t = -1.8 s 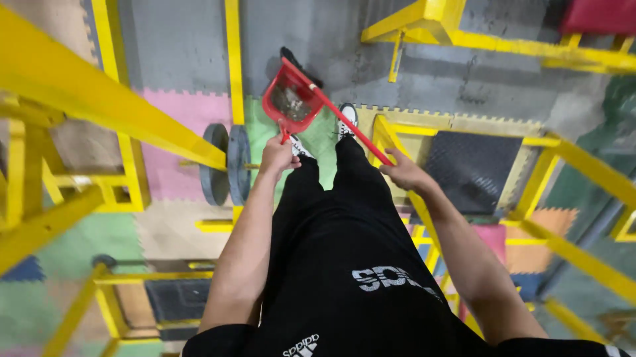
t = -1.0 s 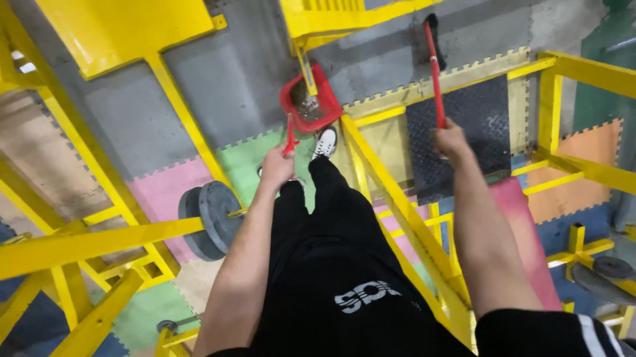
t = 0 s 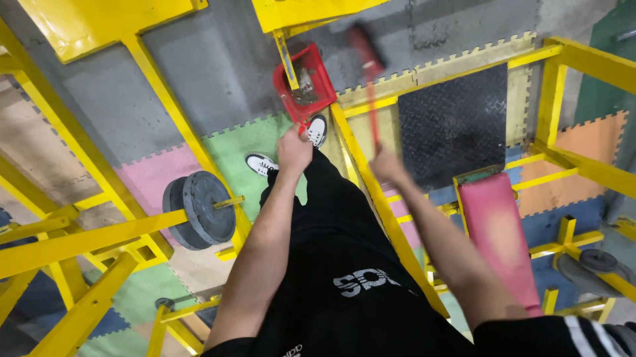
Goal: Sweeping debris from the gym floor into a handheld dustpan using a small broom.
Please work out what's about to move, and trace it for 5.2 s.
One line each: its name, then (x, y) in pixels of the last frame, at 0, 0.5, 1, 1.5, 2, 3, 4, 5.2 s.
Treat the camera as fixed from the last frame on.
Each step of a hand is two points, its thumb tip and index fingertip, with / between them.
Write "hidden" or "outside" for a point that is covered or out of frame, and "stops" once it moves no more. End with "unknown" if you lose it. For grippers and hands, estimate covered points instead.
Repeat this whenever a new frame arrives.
red long-handled dustpan: (304, 85) (341, 73) (360, 67) (327, 89) (243, 126) (80, 82) outside outside
small red broom with black bristles: (371, 89) (444, 71) (372, 110) (387, 111) (301, 125) (138, 44) outside outside
left hand: (304, 133)/(303, 124) (336, 118)/(337, 112) (363, 114)/(357, 103) (306, 159)/(301, 147) (243, 168)/(243, 161) (99, 128)/(85, 119) outside outside
right hand: (377, 160)/(378, 143) (455, 145)/(451, 129) (392, 182)/(393, 159) (423, 188)/(415, 163) (356, 164)/(347, 148) (211, 98)/(218, 98) outside outside

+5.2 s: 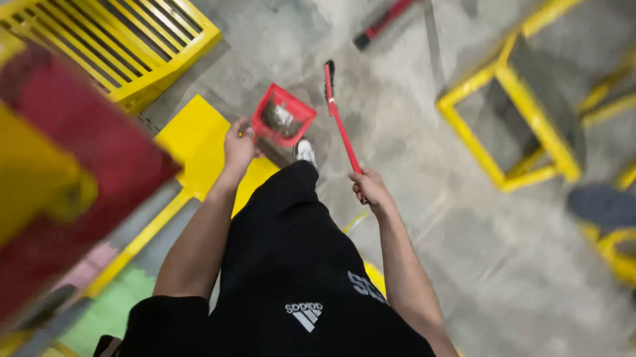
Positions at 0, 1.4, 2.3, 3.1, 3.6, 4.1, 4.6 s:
red long-handled dustpan: (283, 117) (256, 75) (266, 79) (302, 94) (291, 75) (281, 39) outside
small red broom with black bristles: (339, 121) (278, 4) (265, 39) (308, 58) outside (299, 3) outside
left hand: (251, 129)/(247, 119) (295, 94)/(279, 96) (289, 70)/(284, 78) (330, 88)/(320, 96) (325, 68)/(305, 81) (306, 38)/(282, 50) outside
right hand: (351, 174)/(352, 177) outside outside outside/(335, 11) outside outside outside

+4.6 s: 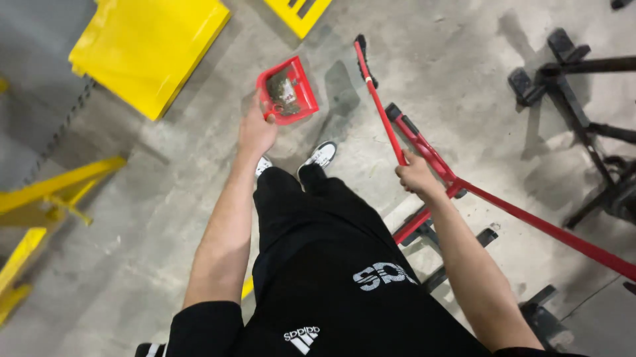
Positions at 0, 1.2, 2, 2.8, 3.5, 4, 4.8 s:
red long-handled dustpan: (286, 92) outside outside outside outside outside outside
small red broom with black bristles: (379, 103) outside outside outside outside outside outside
left hand: (269, 116)/(255, 87) outside outside outside outside outside outside
right hand: (398, 169)/(403, 148) (486, 34)/(485, 22) (483, 36)/(473, 22) (487, 30)/(475, 18) (469, 18)/(461, 15) outside outside

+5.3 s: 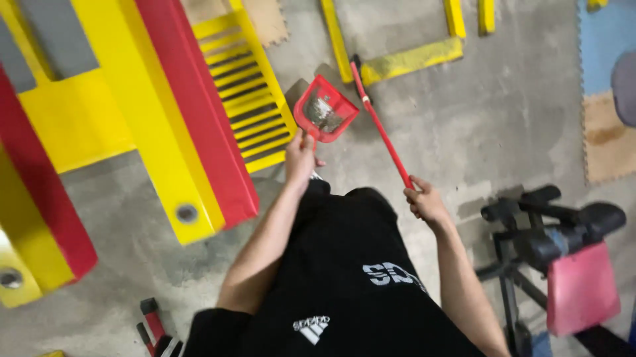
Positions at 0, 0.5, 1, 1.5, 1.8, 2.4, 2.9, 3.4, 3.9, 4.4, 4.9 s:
red long-handled dustpan: (324, 110) (290, 17) outside outside outside outside outside outside outside (336, 42) (448, 43)
small red broom with black bristles: (380, 126) (330, 1) outside outside outside outside outside outside (341, 4) (382, 50) (473, 58)
left hand: (310, 135)/(306, 124) (310, 73)/(308, 66) (293, 2)/(290, 1) outside outside outside outside outside (323, 62)/(315, 56) (352, 108)/(340, 99) (442, 115)/(427, 103)
right hand: (405, 191)/(409, 178) (373, 62)/(375, 46) outside outside outside outside outside outside (402, 63)/(395, 47) (443, 119)/(435, 99) (516, 141)/(511, 119)

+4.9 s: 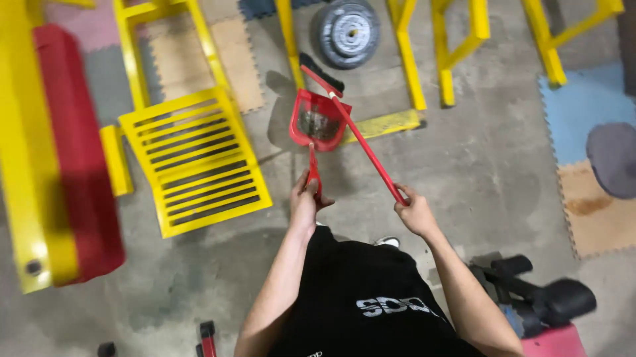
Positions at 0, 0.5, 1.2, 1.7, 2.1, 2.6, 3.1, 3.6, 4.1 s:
red long-handled dustpan: (318, 121) (487, 154) (606, 161) outside outside outside outside outside outside
small red broom with black bristles: (356, 132) (497, 166) (615, 174) outside outside outside outside outside outside
left hand: (314, 179)/(311, 168) (457, 191)/(457, 178) (572, 184)/(568, 176) outside outside outside outside outside outside
right hand: (399, 206)/(397, 186) (518, 250)/(520, 228) (602, 253)/(607, 237) outside outside outside outside outside outside

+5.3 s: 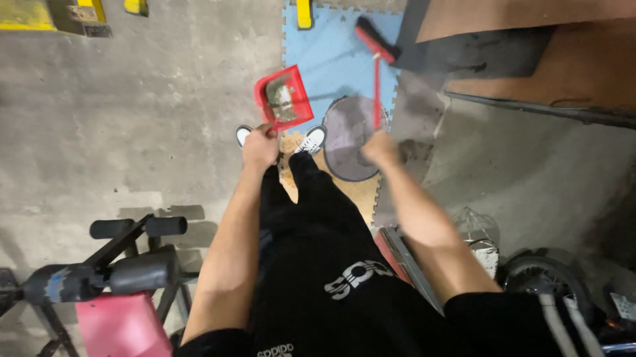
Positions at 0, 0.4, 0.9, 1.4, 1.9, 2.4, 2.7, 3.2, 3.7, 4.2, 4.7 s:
red long-handled dustpan: (283, 99) (278, 110) (258, 168) (255, 231) (307, 266) (329, 285) (327, 291) (306, 290) (277, 305) (263, 298) (269, 285)
small red broom with black bristles: (377, 79) (316, 134) (333, 178) (343, 249) (385, 273) (338, 288) (385, 292) (324, 300) (354, 290) (282, 315) (309, 282)
left hand: (272, 132)/(274, 126) (273, 140)/(272, 131) (234, 213)/(238, 200) (233, 267)/(238, 253) (276, 294)/(280, 282) (314, 308)/(315, 297) (300, 316)/(302, 304) (293, 312)/(294, 302) (260, 326)/(262, 316) (251, 315)/(254, 304) (248, 303)/(253, 289)
right hand: (370, 147)/(372, 145) (353, 194)/(348, 176) (342, 236)/(343, 224) (347, 301)/(350, 289) (379, 318)/(382, 306) (342, 337)/(340, 320) (381, 342)/(385, 325) (340, 348)/(339, 331) (345, 330)/(342, 322) outside/(297, 349) (307, 343)/(317, 319)

